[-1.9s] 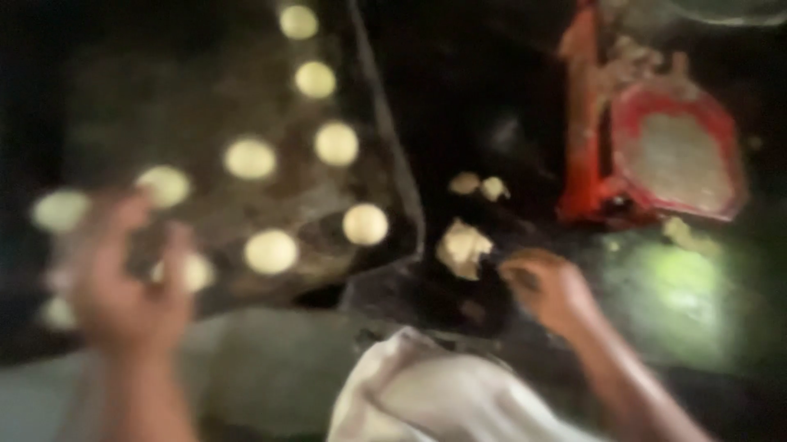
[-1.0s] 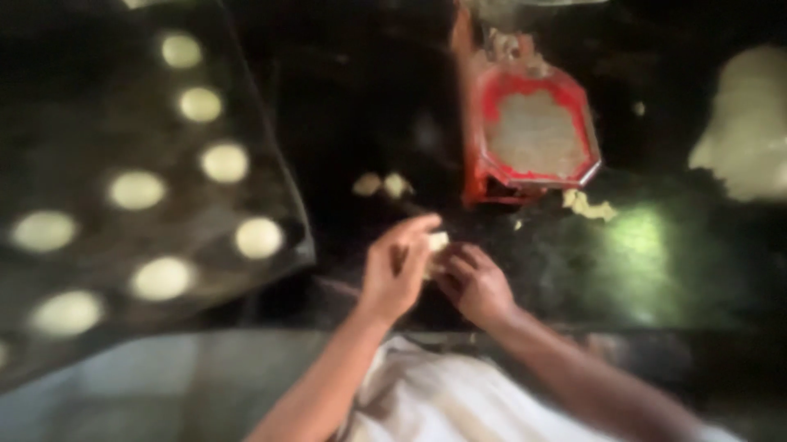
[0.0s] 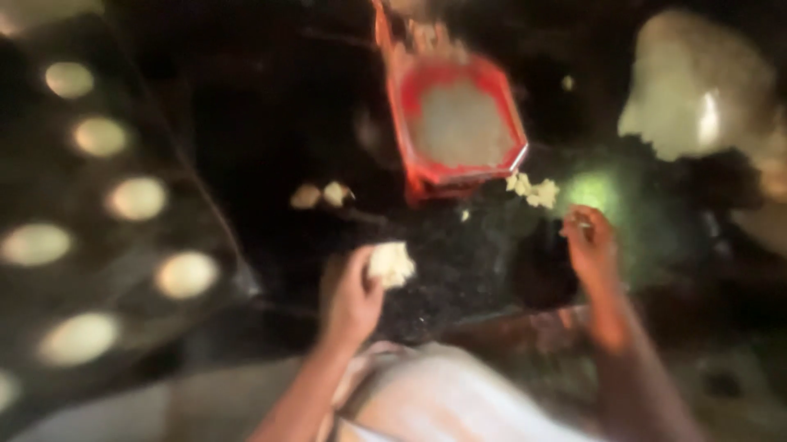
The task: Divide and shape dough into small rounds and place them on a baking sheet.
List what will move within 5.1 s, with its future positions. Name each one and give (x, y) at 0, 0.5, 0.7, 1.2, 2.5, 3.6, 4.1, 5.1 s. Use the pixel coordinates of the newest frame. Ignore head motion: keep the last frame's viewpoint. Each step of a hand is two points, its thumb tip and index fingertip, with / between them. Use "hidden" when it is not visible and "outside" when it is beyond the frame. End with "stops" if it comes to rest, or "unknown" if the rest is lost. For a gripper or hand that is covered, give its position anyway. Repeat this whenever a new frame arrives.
dough portion: (390, 264) (447, 130) (447, 130) (447, 130) (447, 130) (505, 120) (507, 249) (511, 247)
left hand: (375, 272)/(366, 243) (416, 147)/(422, 129) (376, 220)/(379, 212) (361, 260)/(358, 252) (411, 264)/(400, 283) (328, 228)/(316, 243) (320, 232)/(304, 212) (312, 233)/(302, 229)
right hand: (568, 216)/(575, 205) (547, 240)/(547, 234) (549, 242)/(548, 235) (533, 218)/(533, 206) (413, 282)/(412, 268) (527, 119)/(523, 103) (525, 263)/(519, 251) (521, 274)/(524, 263)

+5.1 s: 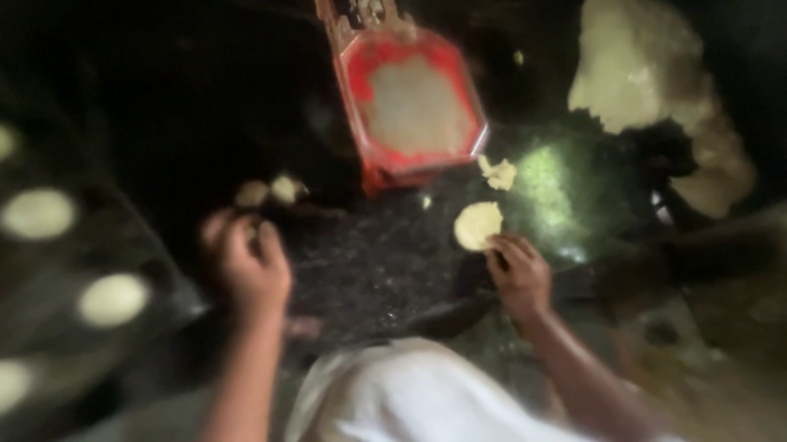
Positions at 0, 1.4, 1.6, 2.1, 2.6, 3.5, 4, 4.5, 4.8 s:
dough portion: (478, 226) (459, 232) (454, 225) hidden hidden hidden (274, 136) (260, 204) (257, 197)
left hand: (268, 226)/(257, 222) (330, 246)/(319, 228) (427, 257)/(392, 178) (109, 159)/outside (78, 213)/(132, 5) (8, 183)/outside outside (87, 157)/outside (51, 170)/outside
right hand: (489, 252)/(492, 241) (469, 244)/(469, 209) (455, 251)/(450, 206) (347, 240)/(315, 162) (253, 169)/(234, 38) (239, 138)/(200, 48) (193, 241)/(197, 113) (194, 256)/(209, 103) (194, 235)/(215, 97)

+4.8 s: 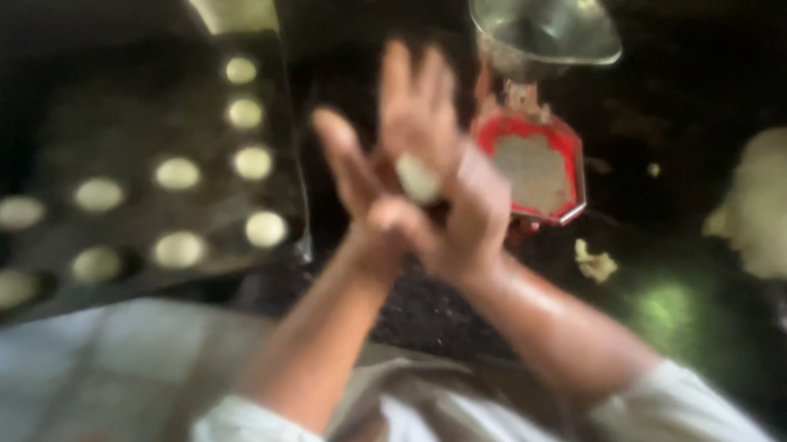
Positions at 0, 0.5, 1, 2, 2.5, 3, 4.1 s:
dough portion: (418, 178) (446, 164) (448, 195) (339, 161) (134, 24) (196, 121) (227, 123)
left hand: (324, 130)/(406, 58) (311, 149)/(397, 74) (362, 141)/(447, 93) (106, 175)/(151, 148) (45, 161)/(50, 150) (202, 134)/(194, 114) (238, 135)/(233, 104)
right hand: (393, 179)/(429, 112) (402, 189)/(433, 141) (424, 186)/(458, 132) (335, 165)/(336, 131) (138, 57)/(132, 25) (312, 177)/(311, 159) (523, 296)/(526, 286)

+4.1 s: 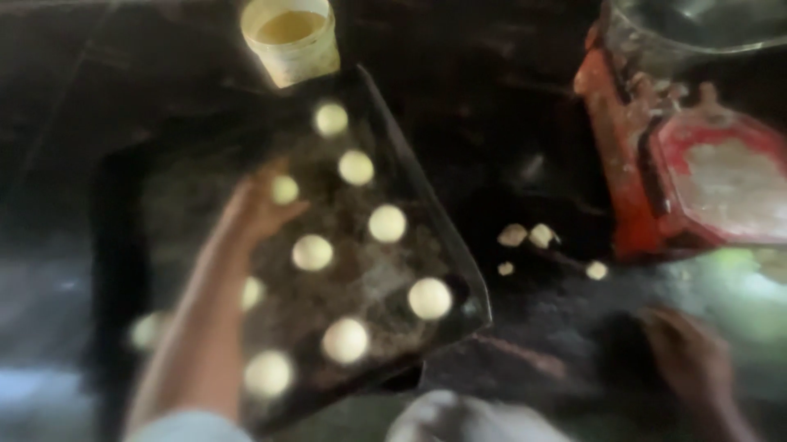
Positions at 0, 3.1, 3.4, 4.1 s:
dough portion: hidden (742, 328) outside (724, 289)
right hand: (650, 325)/(650, 311) (758, 299)/(739, 302) outside (687, 351)/(692, 330)

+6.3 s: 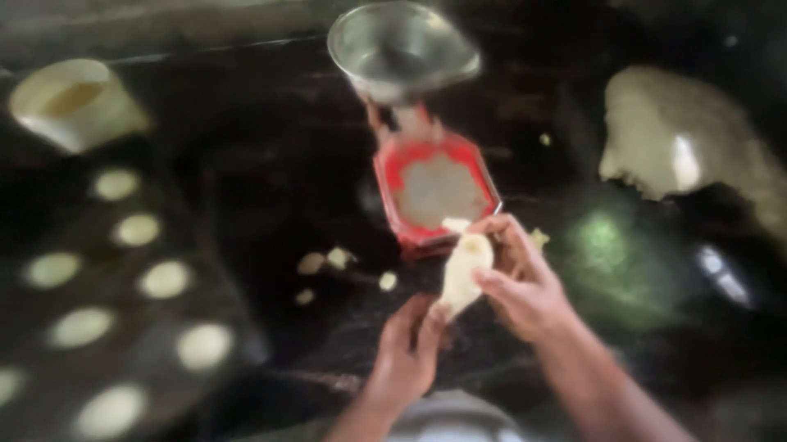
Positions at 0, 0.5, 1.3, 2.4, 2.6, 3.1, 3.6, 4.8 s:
dough portion: (467, 270) (682, 235) (456, 198) (456, 198) (456, 198) (456, 198) (456, 198) (468, 201)
small dough scrap: hidden hidden (354, 321) (434, 316) (429, 323) (391, 309) (361, 298) (351, 305)
left hand: (442, 314)/(450, 319) (371, 317)/(363, 334) (354, 334)/(355, 327) (430, 326)/(438, 326) (433, 321)/(430, 334) (347, 293)/(349, 295) (361, 303)/(358, 298) (351, 309)/(348, 306)
right hand: (474, 274)/(463, 244) (706, 221)/(689, 205) (478, 256)/(471, 247) (439, 318)/(437, 304) (436, 317)/(439, 310) (490, 247)/(487, 238) (515, 206)/(505, 203) (466, 218)/(463, 177)

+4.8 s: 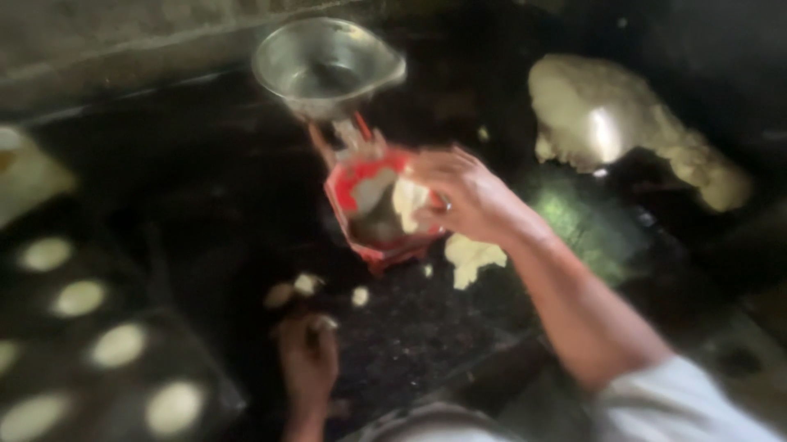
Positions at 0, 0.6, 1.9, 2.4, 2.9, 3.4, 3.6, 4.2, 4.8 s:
dough portion: (411, 200) (552, 168) (562, 243) (524, 247) (373, 263) (357, 225) (349, 207) (281, 246) (253, 289)
left hand: (325, 327)/(323, 325) (323, 327)/(317, 322) (322, 324)/(318, 323) (425, 323)/(398, 221) (274, 294)/(271, 152) (226, 288)/(250, 155) (188, 279)/(235, 145) (56, 289)/(133, 121) (59, 303)/(136, 133)
right hand: (415, 216)/(405, 177) (561, 152)/(543, 155) (577, 238)/(598, 211) (433, 291)/(431, 244) (368, 278)/(350, 215) (317, 319)/(288, 283) (310, 226)/(291, 194) (277, 266)/(273, 211) (242, 291)/(246, 240)

